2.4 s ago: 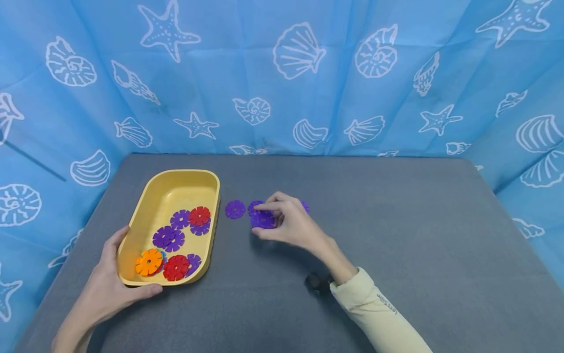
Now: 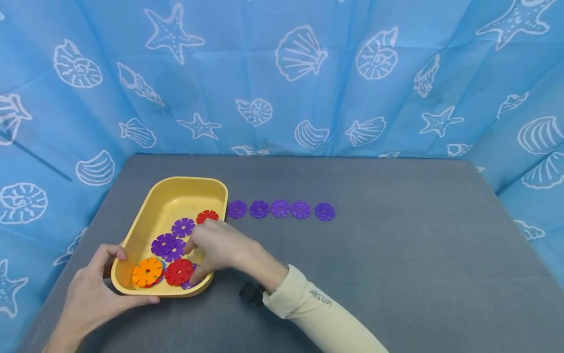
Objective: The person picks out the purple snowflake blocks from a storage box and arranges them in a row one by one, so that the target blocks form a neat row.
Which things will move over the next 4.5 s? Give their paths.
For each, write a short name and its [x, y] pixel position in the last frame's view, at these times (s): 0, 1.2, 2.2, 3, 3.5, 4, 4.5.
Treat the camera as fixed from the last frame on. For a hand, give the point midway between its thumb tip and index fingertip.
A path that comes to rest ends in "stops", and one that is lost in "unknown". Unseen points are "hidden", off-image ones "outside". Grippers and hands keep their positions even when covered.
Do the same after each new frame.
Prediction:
purple snowflake block: [189, 279] hidden hidden hidden [192, 250] [195, 244] [219, 230]
right hand: [192, 270] [201, 273] [204, 270] [206, 269] [195, 255] [189, 245] [217, 231]

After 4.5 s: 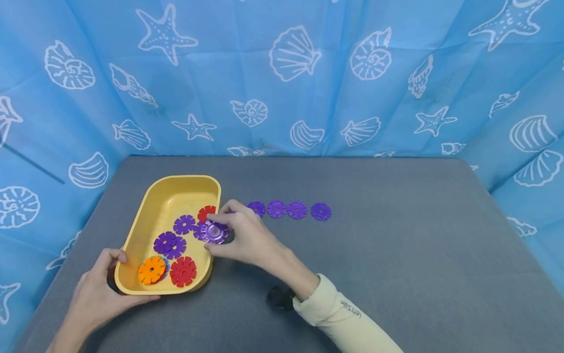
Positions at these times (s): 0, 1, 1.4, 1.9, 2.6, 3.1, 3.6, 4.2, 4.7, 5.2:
purple snowflake block: [214, 231] [324, 205] [335, 206] [343, 210] [338, 209] stops
left hand: [146, 278] [146, 277] [146, 277] [146, 277] [147, 277] [147, 277] [147, 277] [148, 258] [155, 247] [157, 247]
right hand: [213, 232] [325, 204] [336, 206] [342, 210] [337, 208] [330, 201] [263, 198] [176, 222] [153, 243] [162, 245]

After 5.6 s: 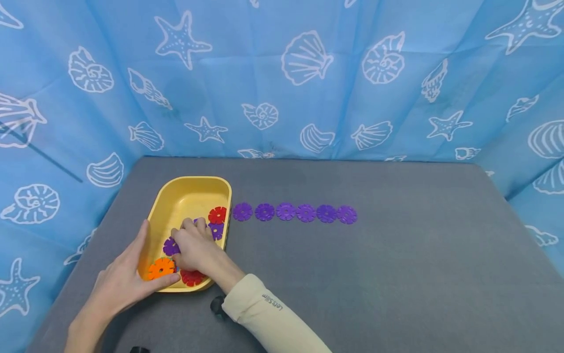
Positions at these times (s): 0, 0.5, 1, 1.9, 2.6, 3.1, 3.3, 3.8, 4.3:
purple snowflake block: [173, 246] [167, 250] [166, 252] [166, 243] [213, 204] [313, 197] [342, 204] [366, 213] [368, 215]
right hand: [178, 247] [175, 254] [171, 254] [171, 248] [219, 205] [319, 200] [347, 205] [372, 214] [370, 213]

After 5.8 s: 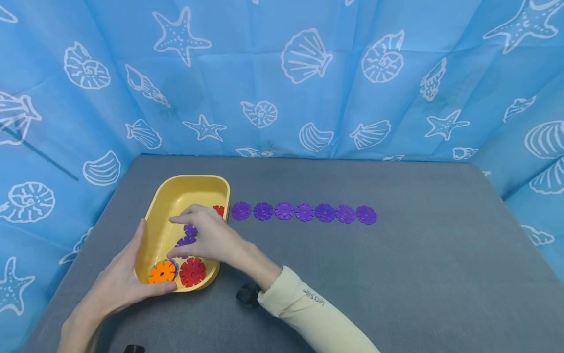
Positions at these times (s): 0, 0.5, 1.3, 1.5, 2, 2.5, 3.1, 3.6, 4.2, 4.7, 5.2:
purple snowflake block: [185, 245] [183, 250] [181, 250] [174, 250] [187, 231] [248, 208] [352, 202] [388, 209] [388, 214] stops
right hand: [175, 238] [182, 255] [182, 257] [173, 253] [185, 235] [246, 210] [352, 203] [387, 210] [387, 214] [350, 193] [258, 193]

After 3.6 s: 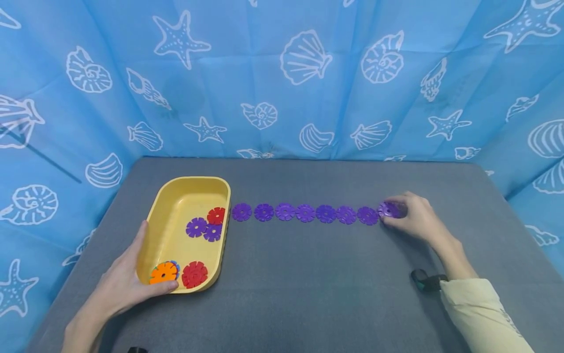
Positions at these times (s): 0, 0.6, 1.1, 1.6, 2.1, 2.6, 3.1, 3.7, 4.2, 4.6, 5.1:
purple snowflake block: [196, 227] [196, 227] [196, 227] [196, 227] [196, 227] [193, 232] [190, 237] [184, 247] [183, 251] [174, 244] [173, 233]
right hand: [388, 211] [388, 215] [350, 194] [258, 195] [184, 220] [189, 241] [195, 242] [190, 252] [188, 257] [176, 249] [177, 237]

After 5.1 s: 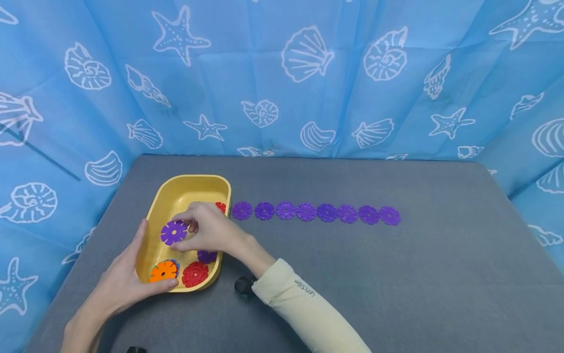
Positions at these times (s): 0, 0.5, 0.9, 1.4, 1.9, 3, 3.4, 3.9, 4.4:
purple snowflake block: [174, 232] [214, 217] [278, 208] [364, 201] [407, 211] [410, 218] stops
right hand: [177, 236] [218, 220] [281, 210] [369, 202] [412, 211] [375, 187] [330, 178] [236, 201] [186, 255]

